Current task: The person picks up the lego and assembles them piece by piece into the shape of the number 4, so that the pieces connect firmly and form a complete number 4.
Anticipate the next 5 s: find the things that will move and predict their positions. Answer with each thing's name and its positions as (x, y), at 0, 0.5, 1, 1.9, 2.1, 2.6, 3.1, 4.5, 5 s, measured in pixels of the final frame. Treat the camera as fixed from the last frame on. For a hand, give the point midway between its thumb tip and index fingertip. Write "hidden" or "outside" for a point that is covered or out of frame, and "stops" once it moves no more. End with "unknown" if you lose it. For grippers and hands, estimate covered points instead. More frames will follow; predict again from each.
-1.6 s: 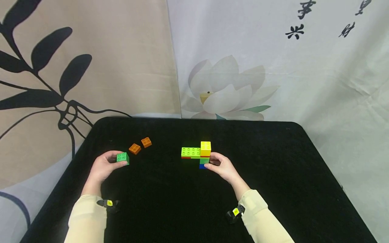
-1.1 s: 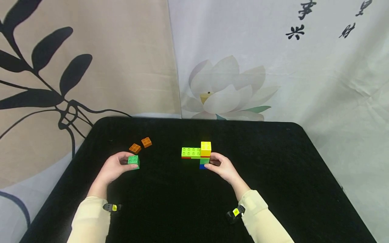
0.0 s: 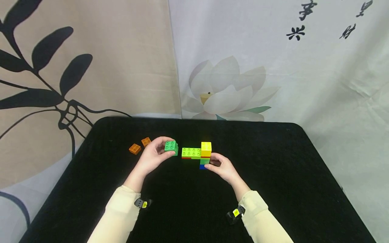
green square lego brick: (171, 148) (183, 146) (185, 146) stops
left hand: (170, 146) (183, 145) (185, 146) (188, 147) (188, 147) (189, 147) (186, 145) (136, 140) (129, 143)

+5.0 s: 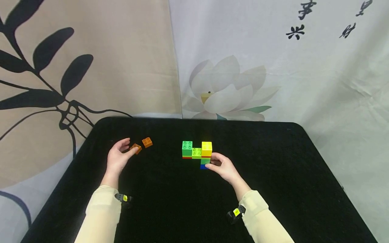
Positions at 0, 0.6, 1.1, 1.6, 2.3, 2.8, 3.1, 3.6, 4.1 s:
orange square lego brick: (137, 148) (137, 148) (136, 148) (138, 150) (140, 151) (153, 141) (167, 137) (188, 136) (204, 141)
left hand: (129, 143) (133, 147) (133, 149) (134, 150) (135, 150) (148, 141) (162, 137) (184, 136) (200, 140)

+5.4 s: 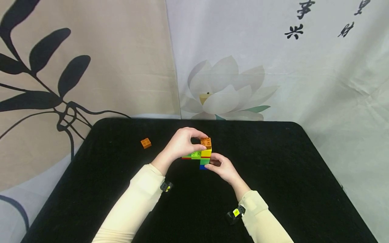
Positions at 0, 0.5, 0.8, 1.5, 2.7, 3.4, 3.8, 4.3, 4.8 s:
left hand: (202, 143) (203, 143) (203, 143) (203, 143) (204, 145) (204, 145) (204, 145) (204, 144) (188, 137)

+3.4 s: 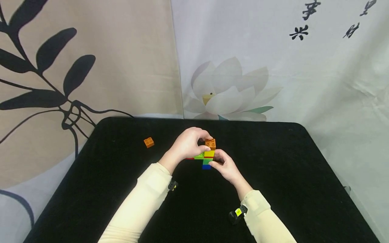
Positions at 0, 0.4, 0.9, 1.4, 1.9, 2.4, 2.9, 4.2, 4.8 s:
orange square lego brick: (149, 142) (149, 142) (149, 142) (149, 142) (149, 142) (149, 142) (149, 142) (156, 146) (175, 138)
left hand: (207, 144) (207, 144) (207, 144) (192, 137) (161, 130) (149, 136) (147, 140) (151, 146) (172, 138)

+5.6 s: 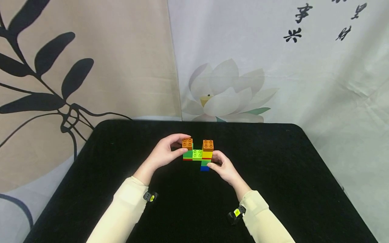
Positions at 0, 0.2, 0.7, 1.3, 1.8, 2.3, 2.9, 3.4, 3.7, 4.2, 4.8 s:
right hand: (204, 159) (204, 159) (204, 159) (205, 159) (205, 158) (205, 159) (205, 158) (205, 158) (204, 157) (207, 151) (207, 152)

